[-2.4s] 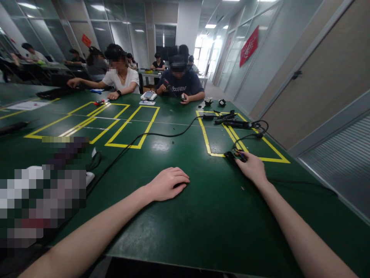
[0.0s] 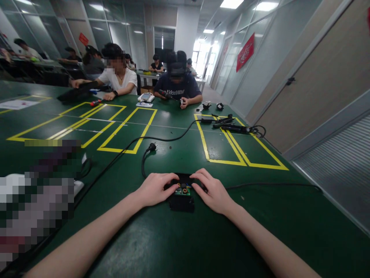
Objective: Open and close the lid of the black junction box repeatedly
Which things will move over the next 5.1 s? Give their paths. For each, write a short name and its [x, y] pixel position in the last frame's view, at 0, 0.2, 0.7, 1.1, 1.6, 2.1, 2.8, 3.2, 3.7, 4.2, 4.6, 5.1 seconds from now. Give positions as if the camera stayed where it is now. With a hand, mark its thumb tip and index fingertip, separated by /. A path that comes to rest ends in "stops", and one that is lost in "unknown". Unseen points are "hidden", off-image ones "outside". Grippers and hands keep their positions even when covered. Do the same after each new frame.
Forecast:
green circuit board with black power cord: [183, 190] [184, 187] [184, 201] [188, 197] [186, 200] [186, 201] [186, 203] stops
black junction box lid: [183, 178] [183, 178] [183, 178] [183, 178] [183, 178] [183, 178] [183, 178] [184, 176] [184, 179] [185, 185] [183, 193] [183, 199]
left hand: [177, 184]/[178, 183] [174, 176]/[168, 186] [176, 184]/[160, 196] [176, 184]/[161, 195] [172, 186]/[161, 196] [176, 187]/[168, 195] [176, 186]/[179, 181] [177, 186]/[180, 181] [177, 186]/[178, 186] [178, 187]/[178, 182] [175, 176]/[177, 191] [178, 180]/[177, 195]
right hand: [193, 184]/[189, 182] [198, 181]/[204, 192] [196, 195]/[201, 204] [198, 189]/[202, 198] [195, 195]/[204, 205] [195, 194]/[203, 204] [192, 192]/[194, 198] [189, 189]/[191, 190] [190, 186]/[188, 180] [191, 190]/[185, 184] [189, 198]/[185, 194] [192, 210]/[190, 200]

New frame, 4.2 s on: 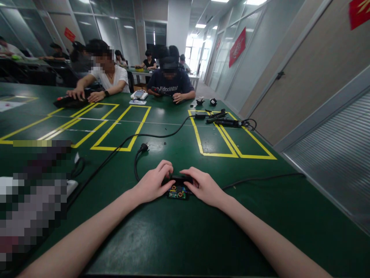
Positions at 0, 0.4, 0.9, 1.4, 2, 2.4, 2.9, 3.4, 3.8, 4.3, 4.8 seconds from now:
black junction box lid: [180, 178] [177, 186] [177, 191] [177, 194] [179, 186] [179, 186] [179, 188] [179, 191] [181, 188] [178, 185] [178, 186]
left hand: [173, 181]/[173, 176] [170, 170]/[172, 185] [172, 174]/[172, 188] [182, 214]/[177, 194] [179, 193]/[178, 186] [180, 192]/[177, 185] [178, 191]/[179, 183] [175, 195]/[181, 184] [173, 188]/[185, 175] [184, 193]/[175, 186] [181, 197]/[175, 188]
right hand: [186, 183]/[180, 178] [184, 190]/[180, 186] [187, 202]/[185, 192] [184, 205]/[184, 199] [184, 194]/[180, 186] [184, 192]/[178, 183] [184, 190]/[179, 184] [185, 195]/[178, 192] [182, 188]/[181, 180] [185, 188]/[182, 185] [183, 191]/[180, 184]

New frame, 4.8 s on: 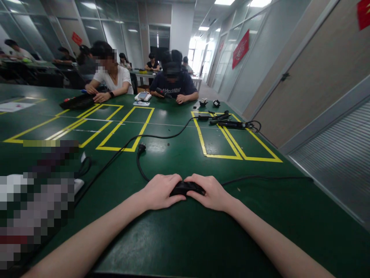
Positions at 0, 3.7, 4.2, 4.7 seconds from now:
green circuit board with black power cord: hidden hidden [263, 154] [243, 155]
black junction box base shell: [182, 192] hidden [252, 156] [235, 156]
left hand: [184, 198]/[178, 189] [183, 190]/[191, 181] [182, 191]/[186, 190] [183, 191]/[185, 191]

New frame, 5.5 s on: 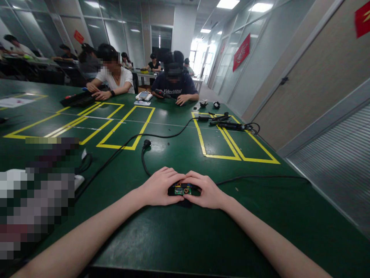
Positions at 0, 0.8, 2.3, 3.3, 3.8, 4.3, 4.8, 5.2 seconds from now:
green circuit board with black power cord: [182, 189] [183, 187] [183, 181] [180, 189] [181, 187] stops
black junction box lid: [183, 182] [180, 167] [182, 170] stops
black junction box base shell: [184, 202] [182, 191] stops
left hand: [183, 198]/[187, 181] [184, 196]/[189, 174] [173, 178]/[176, 178] [178, 199]/[176, 187] [176, 191]/[177, 185] [178, 189]/[180, 186] [171, 186]/[177, 186] [172, 185]/[174, 184]
right hand: [184, 196]/[179, 186] [185, 189]/[179, 184] [193, 178]/[192, 182] [190, 190]/[194, 193] [192, 186]/[192, 187] [193, 188]/[194, 189] [194, 188]/[195, 191] [191, 187]/[196, 193]

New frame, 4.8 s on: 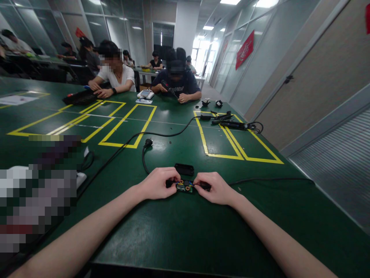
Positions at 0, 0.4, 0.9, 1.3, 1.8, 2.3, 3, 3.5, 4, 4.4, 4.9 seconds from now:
black junction box lid: [184, 169] [184, 169] [184, 169] [184, 169] [183, 169] [181, 171] [186, 173] [183, 180] stops
left hand: [173, 185]/[178, 185] [174, 183]/[176, 183] [174, 185]/[170, 188] [177, 186]/[176, 182] [174, 182]/[177, 174] [173, 181]/[181, 162] [174, 184]/[182, 170] [174, 185]/[182, 178] [177, 191]/[184, 181] [177, 190]/[184, 180] [179, 188]/[185, 177]
right hand: [196, 187]/[197, 190] [193, 186]/[198, 192] [193, 197]/[196, 195] [192, 194]/[194, 193] [194, 174]/[190, 173] [189, 175]/[186, 167] [190, 175]/[188, 172] [190, 188]/[191, 181] [189, 194]/[185, 182] [189, 192]/[184, 182] [188, 188]/[183, 179]

